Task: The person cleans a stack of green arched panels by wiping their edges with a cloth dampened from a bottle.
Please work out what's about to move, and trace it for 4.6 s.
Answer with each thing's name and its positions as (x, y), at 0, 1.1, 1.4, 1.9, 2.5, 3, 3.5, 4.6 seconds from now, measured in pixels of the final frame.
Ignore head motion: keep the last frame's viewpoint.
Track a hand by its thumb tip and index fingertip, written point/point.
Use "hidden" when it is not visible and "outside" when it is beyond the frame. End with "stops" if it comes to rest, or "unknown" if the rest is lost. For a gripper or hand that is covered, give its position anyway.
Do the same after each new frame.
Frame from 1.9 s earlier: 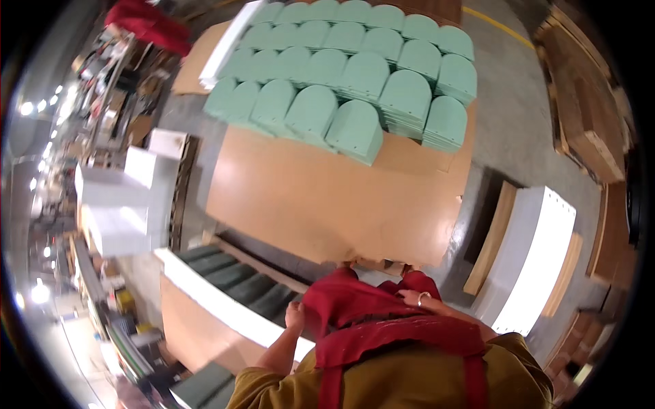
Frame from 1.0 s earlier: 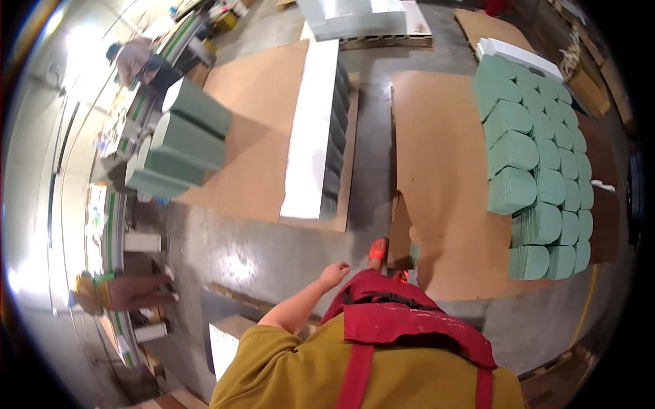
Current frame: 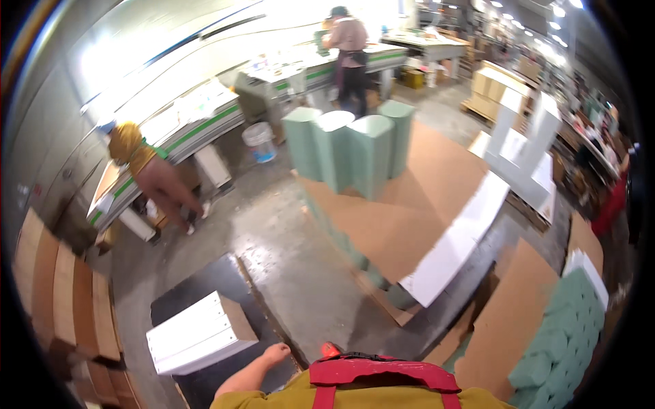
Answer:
left hand: (291, 350)/(289, 351) (199, 294)/(200, 297) (211, 196)/(212, 197) (201, 194)/(200, 199) (262, 118)/(266, 120) (269, 124)/(269, 126) (339, 86)/(340, 88) (410, 67)/(411, 70)
right hand: (407, 359)/(407, 356) (303, 244)/(305, 245) (276, 222)/(281, 224) (280, 194)/(285, 198) (282, 173)/(287, 177) (313, 131)/(315, 134) (349, 118)/(350, 120) (421, 113)/(424, 117)

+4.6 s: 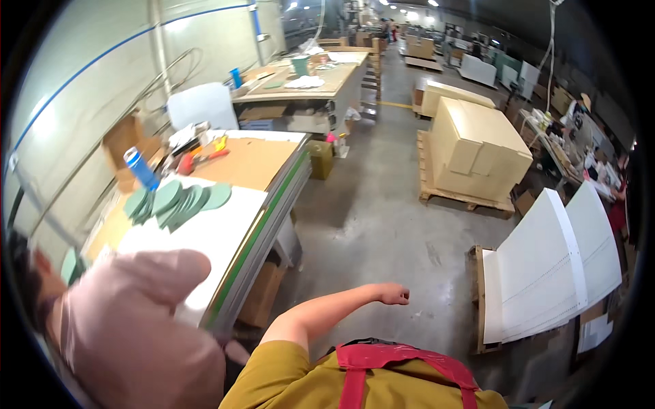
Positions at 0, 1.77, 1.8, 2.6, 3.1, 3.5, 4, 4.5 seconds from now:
stack of green arched panels: (300, 66) (300, 66) (300, 66) (300, 66) (300, 66) (300, 66) (290, 77) (294, 73)
plastic bottle with orange cap: hidden (318, 58) (318, 58) (302, 72) stops
left hand: (405, 306)/(403, 302) (319, 75)/(318, 76) (315, 73)/(314, 74) (304, 79)/(294, 79) (300, 80)/(291, 81) (307, 71)/(301, 72) (287, 78)/(290, 81) (292, 76)/(293, 79)
right hand: (437, 371)/(440, 369) (411, 128)/(411, 130) (408, 125)/(408, 127) (346, 75)/(345, 76) (332, 72)/(330, 73) (309, 61)/(307, 64) (292, 75)/(295, 78) (296, 68)/(296, 71)

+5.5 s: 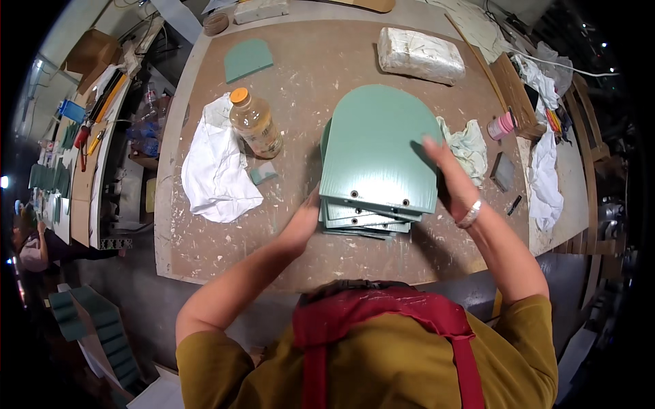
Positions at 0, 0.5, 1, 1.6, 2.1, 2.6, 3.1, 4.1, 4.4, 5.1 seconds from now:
stack of green arched panels: (379, 164) (385, 162) (422, 186) (419, 209) (456, 225) (448, 217) (468, 202) (441, 226) (414, 212) (390, 215)
left hand: (322, 182)/(328, 185) (322, 182)/(339, 182) (362, 189)/(352, 170) (348, 181)/(362, 182) (406, 198)/(408, 188) (397, 172)/(396, 164) (455, 172)/(448, 181) (410, 172)/(412, 173) (418, 140)/(422, 153) (325, 142)/(348, 150)
right hand: (424, 141)/(420, 137) (429, 144)/(407, 149) (477, 191)/(448, 185) (476, 222)/(474, 204) (487, 228)/(479, 217) (503, 201)/(493, 184) (511, 195)/(486, 188) (474, 244)/(467, 239) (420, 279)/(411, 281) (469, 149)/(451, 140)

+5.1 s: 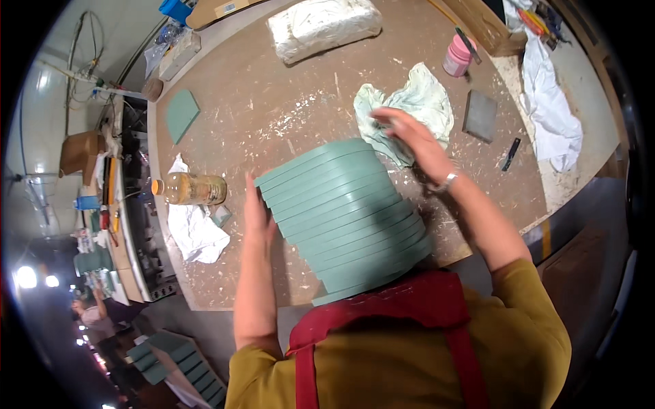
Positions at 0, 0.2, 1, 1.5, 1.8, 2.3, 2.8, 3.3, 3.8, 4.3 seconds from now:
stack of green arched panels: (346, 217) (346, 222) (342, 222) (362, 222) (361, 218) (363, 218) (354, 222) (360, 251) (364, 224) (369, 231)
plastic bottle with orange cap: (192, 189) (192, 189) (192, 189) (192, 189) (192, 189) (192, 189) (192, 189) (189, 190) (240, 100) (482, 167)
left hand: (249, 176)/(278, 169) (253, 191)/(266, 170) (277, 251)/(282, 236) (324, 182)/(301, 160) (322, 179)/(298, 160) (326, 173)/(297, 152) (337, 174)/(302, 149) (337, 170)/(316, 140) (343, 170)/(310, 152) (332, 181)/(303, 160)
right hand: (394, 121)/(374, 115) (359, 135)/(336, 137) (355, 136)/(348, 153) (369, 183)/(370, 136) (365, 179)/(364, 139) unknown

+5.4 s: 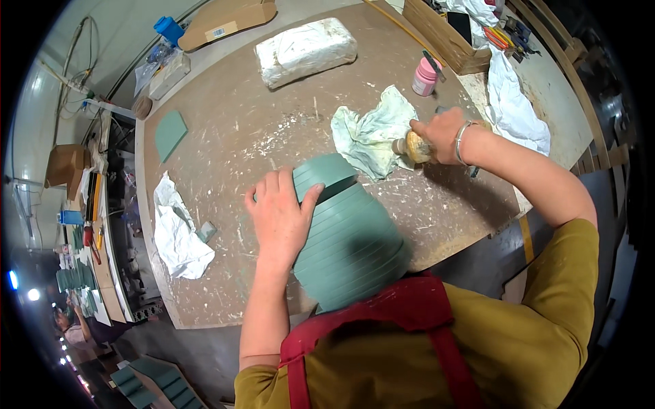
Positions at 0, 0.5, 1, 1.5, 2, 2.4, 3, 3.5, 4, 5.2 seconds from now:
plastic bottle with orange cap: (420, 146) (420, 134) (427, 138) (431, 164) (403, 42) (380, 50) (384, 58) stops
green-stained white cloth: (372, 135) (372, 135) (372, 135) (372, 135) (372, 135) (372, 135) (344, 151) (354, 146) (356, 146) (348, 155)
right hand: (436, 153)/(415, 123) (440, 137)/(424, 116) (446, 149)/(435, 124) (438, 184)/(428, 144) (388, 58)/(406, 28) (378, 76)/(396, 54) (320, 196)/(313, 183) (338, 187)/(333, 181) (343, 175)/(335, 169) (336, 164)/(333, 161)

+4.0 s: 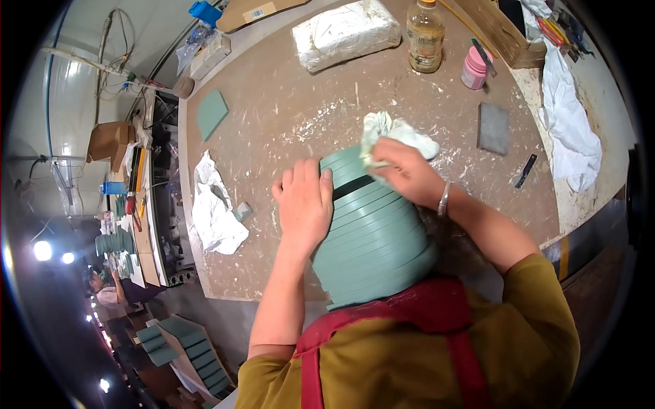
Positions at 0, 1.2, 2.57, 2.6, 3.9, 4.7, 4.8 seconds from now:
green-stained white cloth: (394, 141) (384, 150) (404, 146) (404, 147) (409, 146) (412, 148) (410, 151)
left hand: (326, 176)/(318, 161) (307, 178)/(308, 171) (312, 173)/(308, 173) (312, 173)/(308, 173) (298, 177)/(295, 181) (305, 180)/(297, 176) (307, 184)/(296, 176)
right hand: (376, 172)/(368, 165) (369, 161)/(366, 157) (382, 167)/(377, 160) (385, 169)/(381, 162) (387, 169)/(388, 165) (387, 182)/(381, 174) (399, 181)/(393, 175)

